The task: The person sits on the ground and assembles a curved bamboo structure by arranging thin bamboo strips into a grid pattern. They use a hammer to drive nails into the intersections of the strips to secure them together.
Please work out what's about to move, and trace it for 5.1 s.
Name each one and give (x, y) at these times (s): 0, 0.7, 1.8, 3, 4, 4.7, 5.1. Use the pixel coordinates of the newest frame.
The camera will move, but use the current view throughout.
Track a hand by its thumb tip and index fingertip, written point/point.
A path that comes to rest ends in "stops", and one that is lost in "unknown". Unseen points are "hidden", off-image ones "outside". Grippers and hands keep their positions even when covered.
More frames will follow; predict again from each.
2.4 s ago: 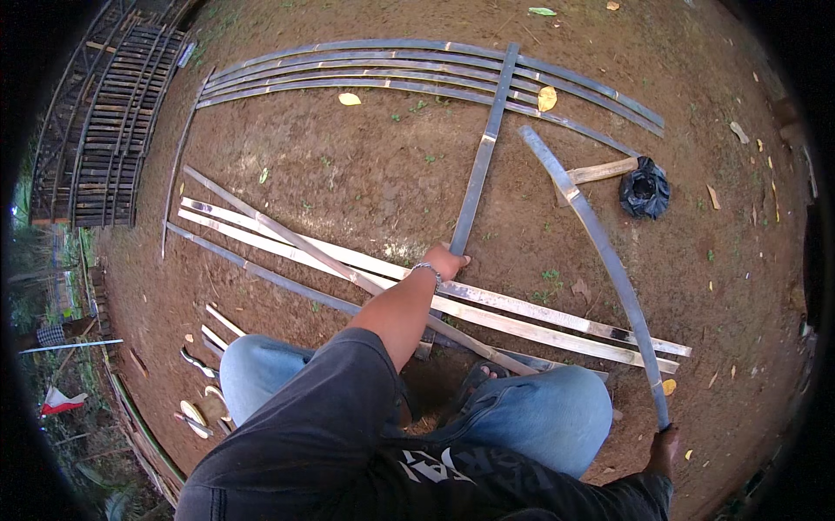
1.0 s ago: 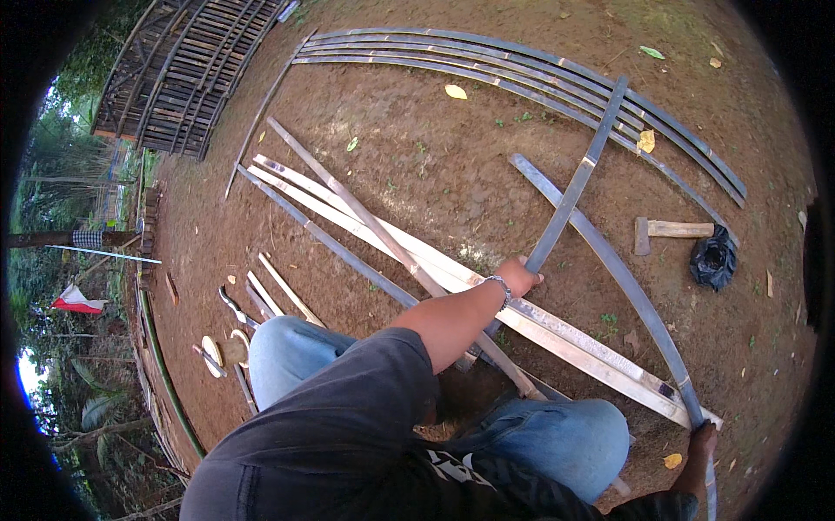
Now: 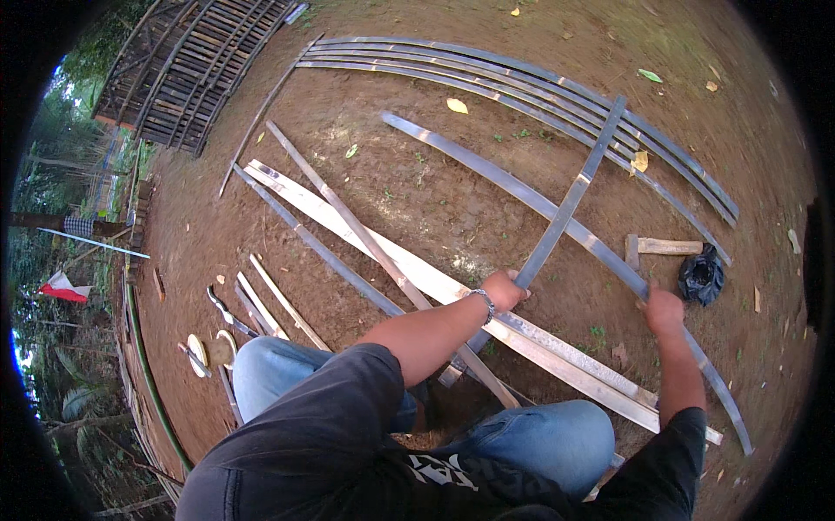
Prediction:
short dark bamboo strip: (558, 225) (563, 222) (568, 213) (568, 208) (548, 229) (542, 221) (542, 218)
long blue-grey bamboo strip: (587, 238) (557, 231) (516, 184) (500, 162) (603, 158) (619, 185) (619, 185)
black plastic bag: (701, 276) (701, 276) (701, 276) (701, 276) (701, 276) (699, 266) (712, 326)
left hand: (528, 295)/(521, 286) (535, 289)/(517, 284) (532, 289)/(522, 281) (530, 288)/(520, 282) (522, 292)/(512, 285) (512, 287)/(504, 282) (514, 285)/(506, 283)
right hand: (641, 309)/(653, 289) (674, 338)/(684, 313) (654, 302)/(660, 277) (644, 269)/(651, 255) (630, 205)/(633, 194) (687, 285)/(694, 286) (735, 345)/(734, 344)

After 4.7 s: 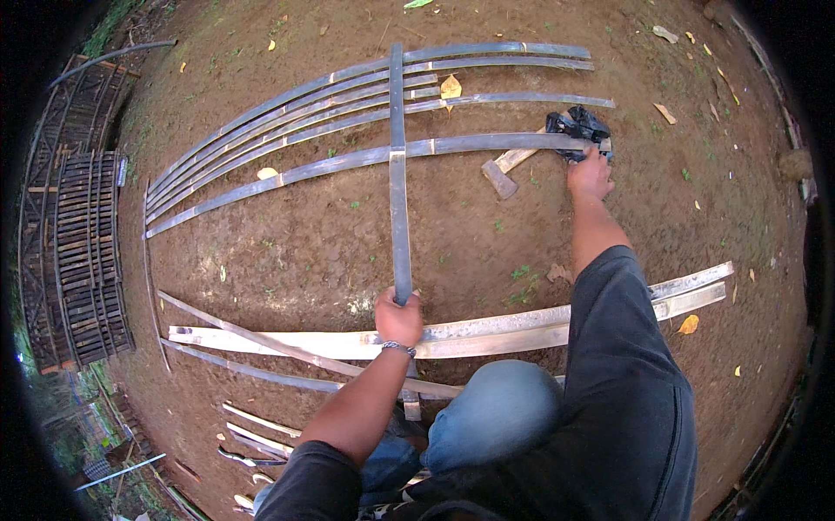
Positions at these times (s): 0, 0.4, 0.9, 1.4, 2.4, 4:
long blue-grey bamboo strip: (372, 155) (372, 155) (372, 155) (372, 155) (334, 185) (372, 142)
long brownish bamboo strip: (317, 359) (317, 359) (317, 359) (317, 359) (317, 359) (346, 339)
black plastic bag: (579, 133) (637, 172) (679, 219) stops
wooden-handled hammer: (513, 159) (513, 159) (513, 159) (565, 167) (649, 199) (649, 199)
left hand: (411, 294)/(403, 294) (411, 291)/(404, 294) (416, 291)/(406, 291) (416, 291)/(401, 292) (423, 292)/(411, 288) (375, 338)/(367, 344)
right hand: (582, 158)/(590, 153) (674, 169)/(673, 168) (568, 151)/(558, 139) (555, 154)/(551, 150) (543, 178)/(530, 153) (493, 374)/(477, 348)

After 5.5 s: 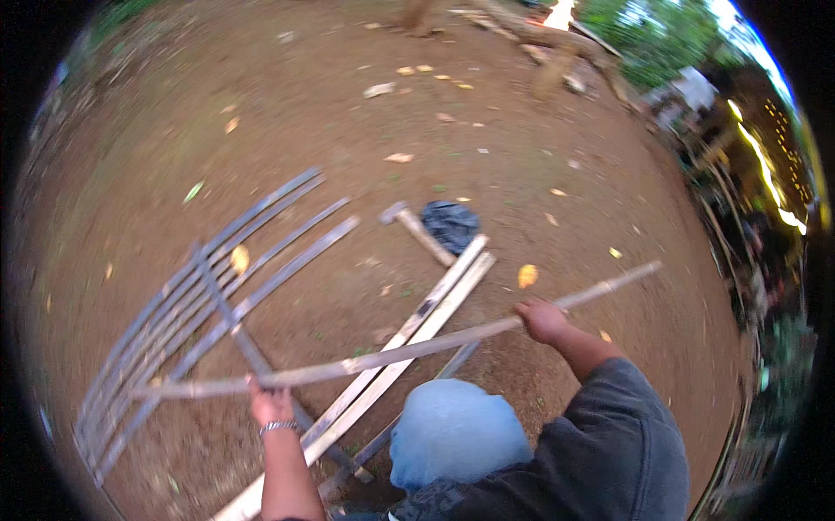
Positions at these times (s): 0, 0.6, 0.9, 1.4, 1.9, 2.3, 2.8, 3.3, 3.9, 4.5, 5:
short dark bamboo strip: (252, 352) (252, 352) (261, 370) (257, 369) (257, 371) (248, 378) (233, 386) (228, 393) (223, 389) stops
long brownish bamboo strip: (411, 350) (508, 332) (574, 330) (473, 334) (422, 325) (336, 314) (236, 359) (247, 369) (223, 378) (218, 383) (212, 369)
left hand: (245, 377)/(260, 372) (311, 363)/(300, 361) (296, 401)/(279, 401) (297, 399)/(294, 406) (303, 396)/(304, 404) (300, 399)/(301, 405) (297, 402)/(293, 411) stops
right hand: (525, 321)/(518, 311) (551, 328)/(534, 315) (608, 334)/(594, 322) (627, 339)/(618, 331) (574, 281)/(562, 272) (490, 224)/(480, 220) (318, 291)/(294, 287) (341, 291)/(318, 281) (284, 326)/(271, 315) (302, 317)/(300, 313) (268, 322)/(274, 321)

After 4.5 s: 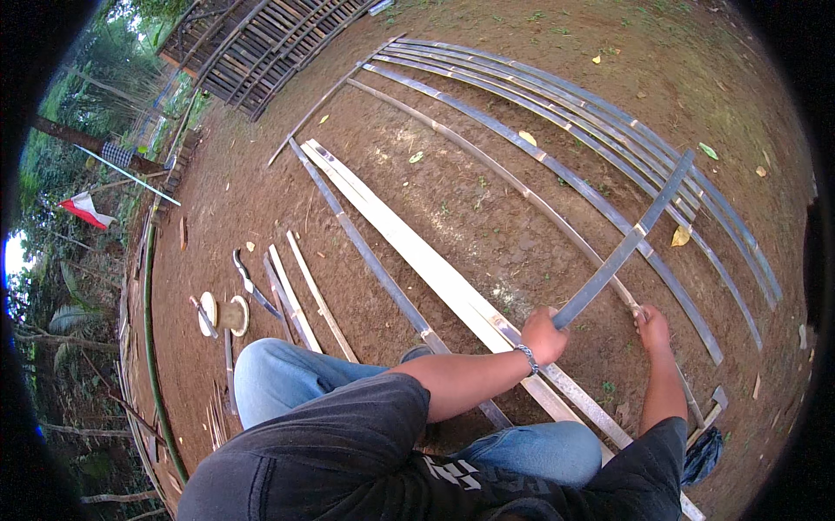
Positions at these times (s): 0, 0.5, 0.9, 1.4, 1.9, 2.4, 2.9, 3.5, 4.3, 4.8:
short dark bamboo strip: (609, 267) (618, 272) (624, 278) (606, 284) (596, 311) (596, 311) (596, 311) (596, 311) (589, 290) (594, 286)
long brownish bamboo strip: (561, 221) (572, 212) (582, 198) stops
long greenish-tan bamboo strip: (498, 320) (498, 320) (498, 320) (498, 320) (519, 332) (556, 342) (577, 340) (645, 428) (635, 421) (636, 352)
left hand: (561, 327)/(552, 317) (558, 326)/(551, 316) (554, 329)/(549, 319) (546, 338)/(542, 321) (473, 333)/(471, 307) (485, 298)/(500, 279) (595, 418)/(641, 391) (614, 432)/(652, 402) (551, 335)/(537, 331) (554, 339)/(541, 334)
right hand: (636, 315)/(638, 311) (629, 276)/(629, 280) (646, 278)/(657, 261) (586, 388)/(597, 367) (576, 398)/(584, 385) (627, 451)/(646, 427) (654, 475)/(670, 445) outside outside (698, 488)/(703, 478)

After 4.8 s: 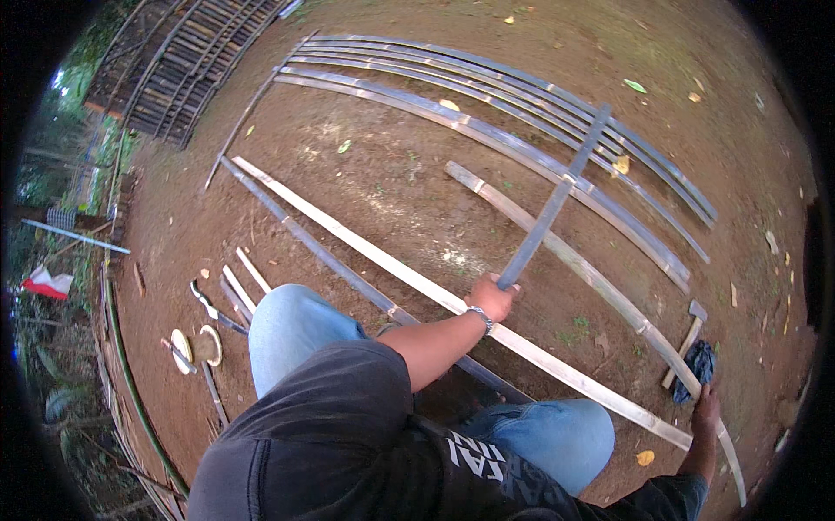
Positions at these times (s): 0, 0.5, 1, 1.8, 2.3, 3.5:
long greenish-tan bamboo strip: (600, 284) (538, 225) (511, 205) (495, 180) stops
long cream and grey bamboo strip: (454, 303) (454, 303) (454, 303) (454, 303) (465, 299) (566, 234)
left hand: (516, 289)/(503, 287) (522, 288)/(506, 285) (521, 290)/(508, 285) (516, 287)/(506, 283) (515, 299)/(504, 285) (575, 239)/(572, 243)
right hand: (703, 401)/(705, 390) (590, 275)/(597, 251) (614, 308)/(624, 280) (581, 257)/(585, 233) (549, 359)/(553, 333) (639, 370)/(667, 325)

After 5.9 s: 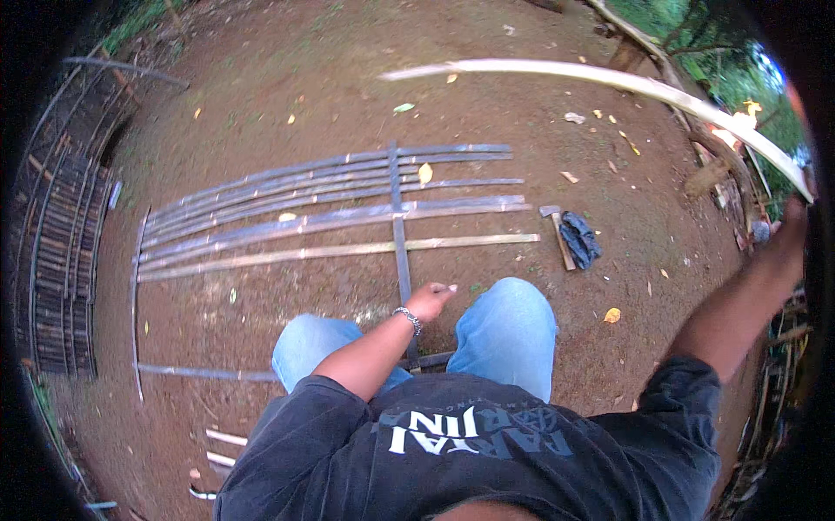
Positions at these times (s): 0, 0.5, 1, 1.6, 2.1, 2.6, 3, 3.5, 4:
short dark bamboo strip: (401, 254) (416, 265) (412, 269) (414, 260) (416, 256) (401, 266) (404, 247) stops
long cream and grey bamboo strip: hidden (722, 179) (501, 240) (530, 334) (537, 322) (508, 304) (464, 278) (384, 275) (382, 284)
left hand: (459, 291)/(450, 295) (436, 304)/(430, 312) (423, 318)/(410, 321) (426, 318)/(422, 327) (423, 309)/(422, 319) (412, 321)/(409, 329) (423, 309)/(419, 317) (422, 314)/(419, 319) (423, 316)/(418, 321)

